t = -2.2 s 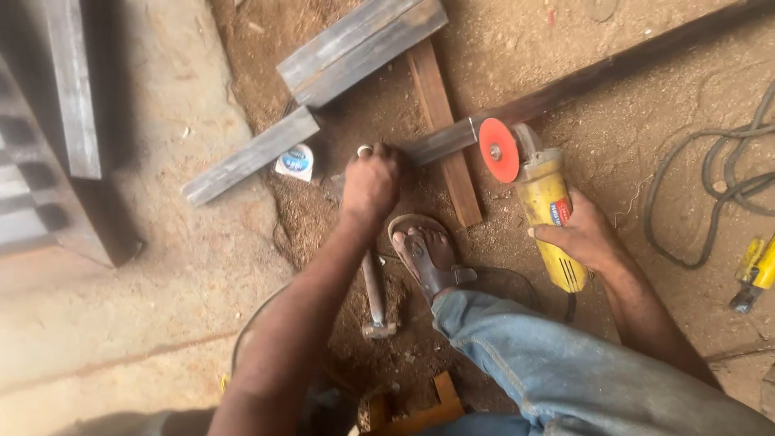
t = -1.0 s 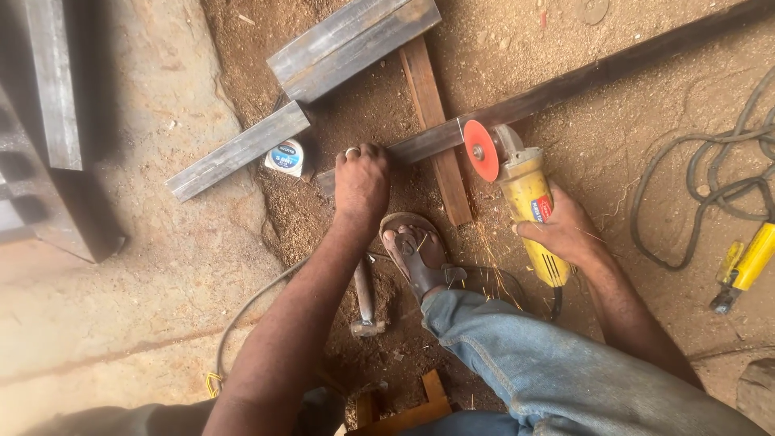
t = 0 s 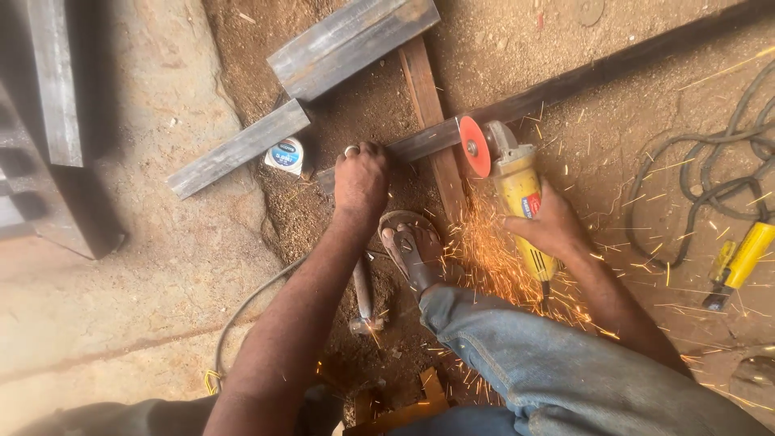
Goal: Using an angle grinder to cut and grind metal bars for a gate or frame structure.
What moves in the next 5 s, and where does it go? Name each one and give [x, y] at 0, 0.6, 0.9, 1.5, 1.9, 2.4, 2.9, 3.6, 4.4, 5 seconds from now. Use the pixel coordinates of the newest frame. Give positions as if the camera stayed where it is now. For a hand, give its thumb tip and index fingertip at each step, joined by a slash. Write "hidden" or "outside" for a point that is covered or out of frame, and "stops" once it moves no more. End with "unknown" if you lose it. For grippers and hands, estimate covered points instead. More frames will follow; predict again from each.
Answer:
yellow angle grinder with red disc: [519, 194] [516, 192] [514, 192] [512, 189] [514, 183] [514, 186] [517, 187] [519, 176] stops
left hand: [371, 180]/[370, 146] [373, 177]/[369, 151] [373, 178]/[369, 153] [373, 182]/[370, 149] [375, 166]/[373, 146] [381, 170]/[375, 150] [382, 165]/[376, 151] [382, 165]/[377, 149] [386, 168]/[378, 149] [393, 166]/[379, 143]
right hand: [508, 222]/[527, 183] [504, 221]/[522, 178] [504, 221]/[520, 184] [500, 217]/[520, 180] [503, 213]/[518, 178] [501, 217]/[520, 180] [503, 214]/[521, 175] [507, 208]/[525, 172] stops

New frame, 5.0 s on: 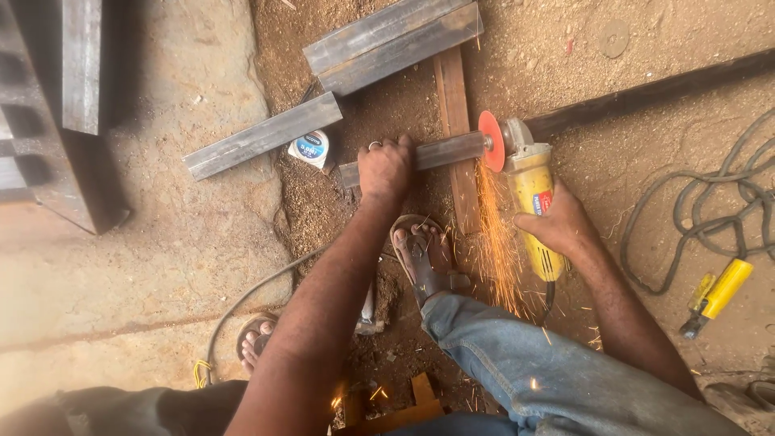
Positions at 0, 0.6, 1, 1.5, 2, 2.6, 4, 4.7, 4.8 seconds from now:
yellow angle grinder with red disc: [533, 191] [533, 190] [535, 190] [532, 185] [573, 200] [576, 207] [637, 239] [627, 231] [618, 233]
long dark steel tube: [624, 99] [627, 100] [628, 100] [631, 99] [631, 99] [631, 99] [674, 110] [633, 107] [621, 114]
short steel tube piece: [263, 136] [263, 136] [263, 136] [263, 136] [263, 136] [263, 136] [586, 129] [448, 145] [432, 155]
short steel tube piece: [418, 157] [420, 156] [421, 156] [419, 154] [433, 97] [408, 9] [414, 5] stops
left hand: [411, 168]/[400, 144] [401, 164]/[400, 147] [399, 167]/[399, 147] [402, 166]/[400, 147] [411, 104]/[405, 97] [397, 48]/[382, 18] [515, 148]/[526, 120] [394, 172]/[388, 148] [379, 171]/[378, 152]
right hand: [519, 221]/[540, 190] [519, 220]/[538, 189] [521, 221]/[545, 193] [520, 216]/[538, 191] [558, 222]/[564, 200] [560, 228]/[566, 209] [620, 247]/[626, 232] [608, 247]/[615, 229] [602, 244]/[605, 228]

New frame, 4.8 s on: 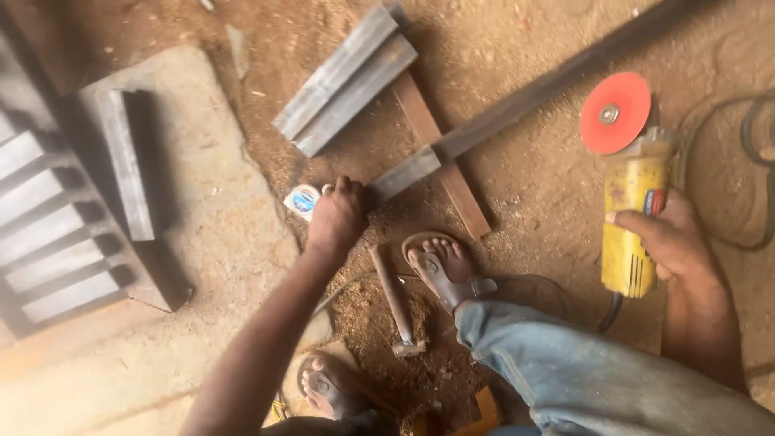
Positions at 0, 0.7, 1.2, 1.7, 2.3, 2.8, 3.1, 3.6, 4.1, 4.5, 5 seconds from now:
yellow angle grinder with red disc: [633, 196] [612, 173] [600, 168] [594, 168] [551, 190] [533, 186] [538, 184] [539, 202] [520, 204] [515, 190] [520, 187]
long dark steel tube: [557, 81] [456, 120] [451, 123] [454, 121] [534, 84] [484, 103] [492, 100] [522, 88] [562, 66] [570, 61] [560, 61]
short steel tube piece: [380, 190] [348, 197] [350, 194] [356, 192] [378, 185] [369, 188] [371, 183] [391, 180] [392, 187] [394, 185] [355, 192]
left hand: [355, 211]/[351, 195] [360, 200]/[351, 180] [360, 199]/[351, 174] [361, 192]/[355, 179] [374, 193]/[372, 184] [373, 201]/[366, 188] [376, 194]/[368, 185] [386, 201]/[387, 198] [374, 201]/[375, 184] [379, 202]/[375, 185] [329, 208]/[326, 201]
right hand: [615, 215]/[618, 194] [598, 192]/[607, 177] [588, 188]/[598, 169] [582, 189]/[592, 169] [546, 218]/[548, 190] [528, 213]/[530, 190] [532, 209]/[538, 185] [531, 230]/[532, 208] [515, 234]/[516, 201] [510, 221]/[519, 189] [513, 218]/[516, 182]

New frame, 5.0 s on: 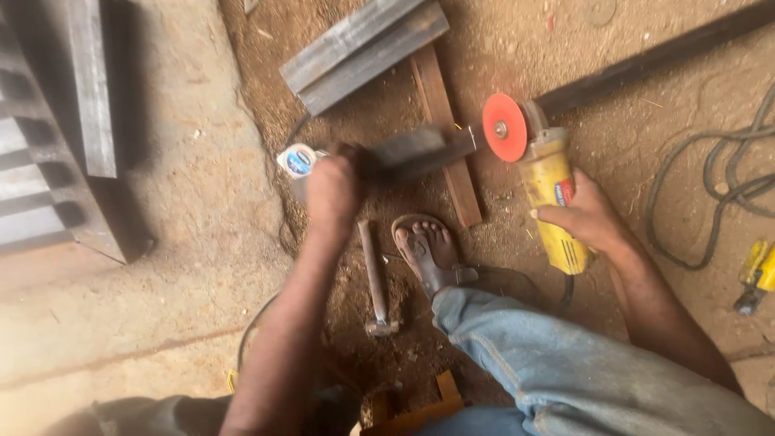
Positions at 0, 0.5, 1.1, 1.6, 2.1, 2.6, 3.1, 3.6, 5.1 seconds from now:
yellow angle grinder with red disc: [547, 184] [543, 206] [536, 204] [528, 203] [525, 203] [524, 201] [525, 198] [529, 203] [525, 183]
long dark steel tube: [618, 74] [605, 86] stops
short steel tube piece: [375, 160] [349, 153] stops
left hand: [345, 170]/[344, 162] [378, 185]/[382, 158] [378, 192]/[379, 155] [384, 194]/[378, 157] [385, 198]/[379, 160] [387, 192]/[378, 165] [387, 200]/[378, 168] [389, 198]/[377, 165] [388, 190]/[374, 168]
right hand: [536, 212]/[542, 180] [530, 235]/[541, 186] [525, 233]/[543, 189] [516, 232]/[535, 191] [513, 231]/[536, 190] [513, 229]/[536, 189] [514, 228]/[536, 188] [516, 233]/[537, 195] [512, 214]/[536, 176]

